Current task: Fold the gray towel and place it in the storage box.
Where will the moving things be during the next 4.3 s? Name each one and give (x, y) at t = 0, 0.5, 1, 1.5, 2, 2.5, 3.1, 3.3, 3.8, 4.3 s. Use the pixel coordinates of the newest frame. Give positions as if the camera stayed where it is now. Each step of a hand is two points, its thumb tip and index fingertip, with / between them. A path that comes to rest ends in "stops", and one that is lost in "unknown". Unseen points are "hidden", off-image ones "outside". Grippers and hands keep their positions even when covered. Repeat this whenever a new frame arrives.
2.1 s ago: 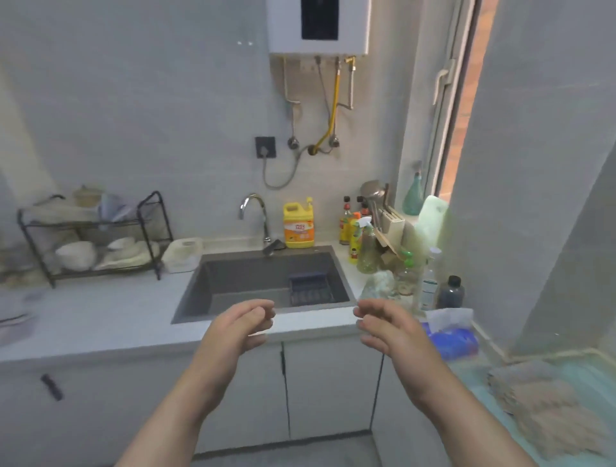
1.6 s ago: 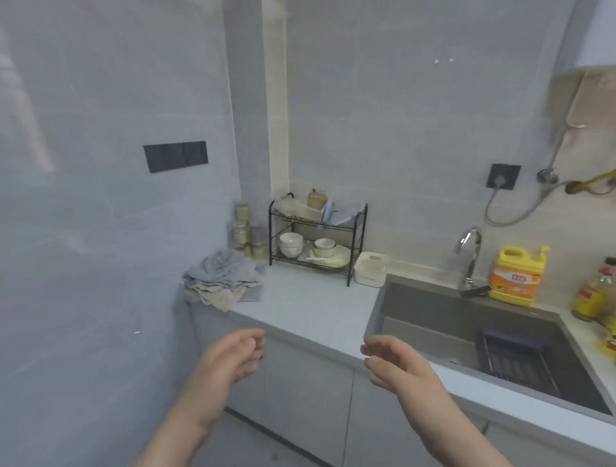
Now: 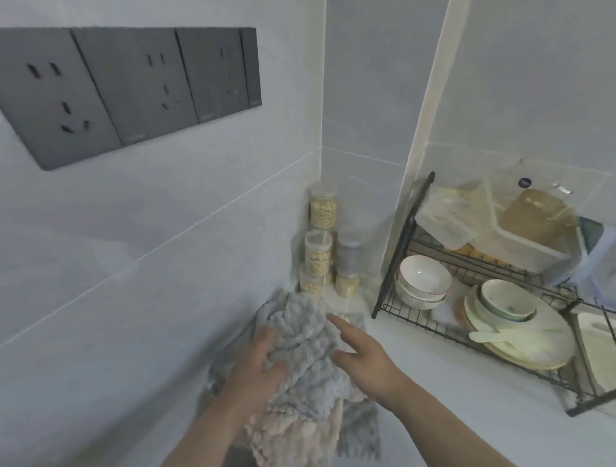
gray textured towel: (304, 351) (297, 352) (370, 344) (463, 415) outside outside outside outside outside outside
left hand: (288, 355)/(277, 321) (286, 338)/(276, 313) (363, 312)/(368, 314) (426, 353)/(434, 350) (446, 450)/(428, 419) outside/(444, 461) (438, 426)/(437, 420) (439, 379)/(442, 377) (432, 379)/(430, 377) (403, 466)/outside
right hand: (331, 348)/(327, 311) (311, 325)/(309, 312) (394, 331)/(379, 300) (503, 429)/(504, 400) outside outside outside outside outside outside

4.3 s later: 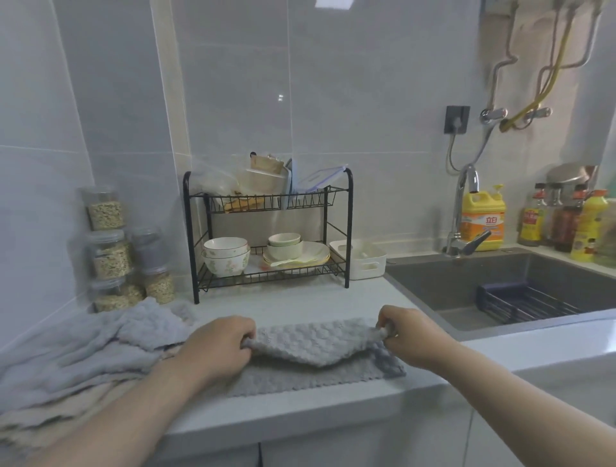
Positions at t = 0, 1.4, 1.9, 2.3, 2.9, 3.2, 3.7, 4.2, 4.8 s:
gray textured towel: (318, 354) (303, 358) (309, 356) (334, 351) (309, 357) (291, 363) (292, 354) (293, 354) (308, 337)
left hand: (244, 341)/(246, 342) (282, 375)/(268, 330) (270, 350)/(260, 327) (335, 360)/(324, 324) (266, 348)/(271, 333) (248, 344)/(258, 324) (262, 333)/(268, 317) (277, 354)/(274, 338) (288, 324)/(292, 321)
right hand: (394, 334)/(383, 330) (338, 358)/(340, 329) (368, 332)/(381, 333) (383, 329)/(382, 313) (332, 306)/(325, 296) (272, 325)/(275, 300) (313, 338)/(308, 328) (304, 346)/(321, 352) (323, 330)/(326, 326)

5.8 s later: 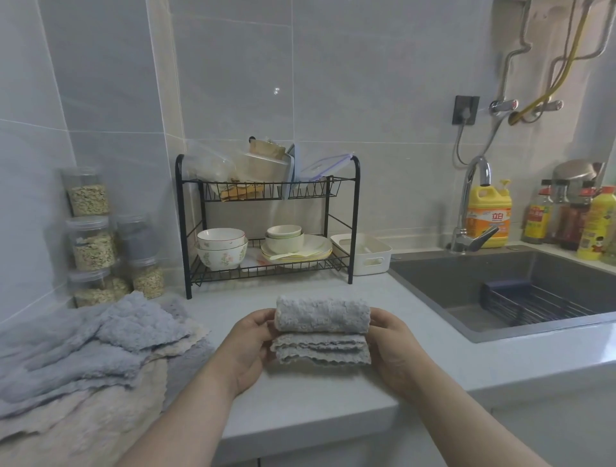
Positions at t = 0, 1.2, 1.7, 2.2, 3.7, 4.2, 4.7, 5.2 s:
gray textured towel: (321, 329) (321, 340) (317, 337) (317, 330) outside outside outside outside
left hand: (288, 331)/(292, 314) (304, 357)/(302, 329) (289, 348)/(285, 323) (293, 343)/(297, 325) outside outside outside outside

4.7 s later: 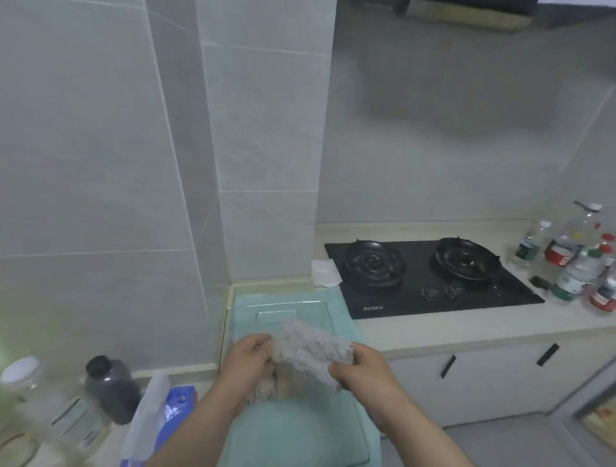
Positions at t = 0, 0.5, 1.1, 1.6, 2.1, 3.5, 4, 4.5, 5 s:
gray textured towel: (312, 352) (308, 335) (312, 347) (299, 356) (292, 362) (303, 354) (305, 365) stops
left hand: (271, 350)/(279, 357) (277, 376)/(290, 355) (288, 309)/(311, 332) (275, 315)/(293, 337) (263, 318)/(284, 338) (247, 326)/(261, 344) (219, 271)/(249, 281) (187, 308)/(243, 299) unknown
right hand: (334, 374)/(321, 362) (321, 355)/(317, 336) (302, 390)/(309, 355) (301, 359)/(296, 367) (296, 359)/(283, 367) (307, 339)/(302, 349) (314, 286)/(305, 290) (378, 270)/(364, 276) outside

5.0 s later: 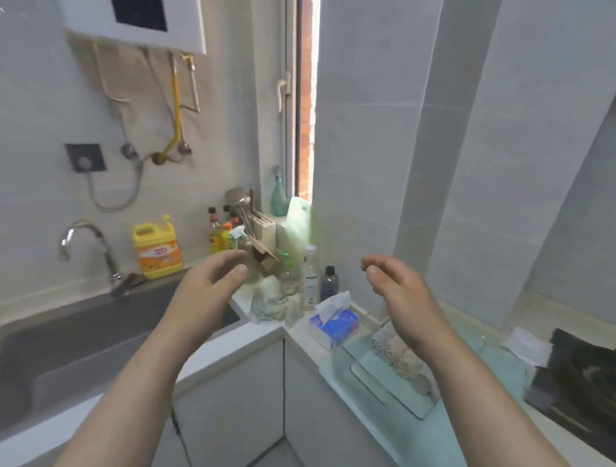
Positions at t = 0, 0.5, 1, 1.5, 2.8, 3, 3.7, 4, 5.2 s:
left hand: (246, 265)/(252, 248) outside unknown
right hand: (368, 265)/(358, 256) outside outside outside outside outside outside outside outside

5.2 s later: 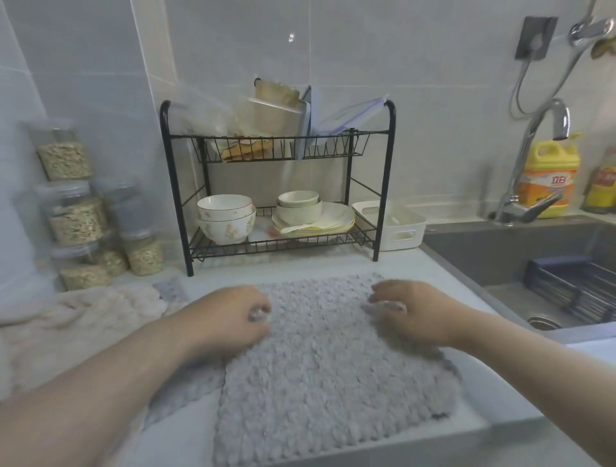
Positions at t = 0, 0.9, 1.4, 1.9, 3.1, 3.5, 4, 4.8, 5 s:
gray textured towel: (327, 366) (329, 364) (336, 353) (323, 326) (329, 316) (351, 329) (335, 369) (356, 373) (358, 371)
left hand: (271, 316)/(275, 300) (230, 408)/(264, 395) (239, 333)/(238, 326) (251, 307)/(238, 305) (256, 285)/(252, 283) (236, 280)/(239, 266) (290, 311)/(289, 274) (388, 385)/(356, 328) (386, 367)/(357, 325)
right hand: (374, 305)/(366, 294) (468, 382)/(434, 384) (428, 308)/(437, 326) (395, 290)/(393, 296) (398, 271)/(399, 272) (445, 254)/(445, 253) (396, 308)/(394, 284) (451, 353)/(457, 319) (436, 327)/(437, 287)

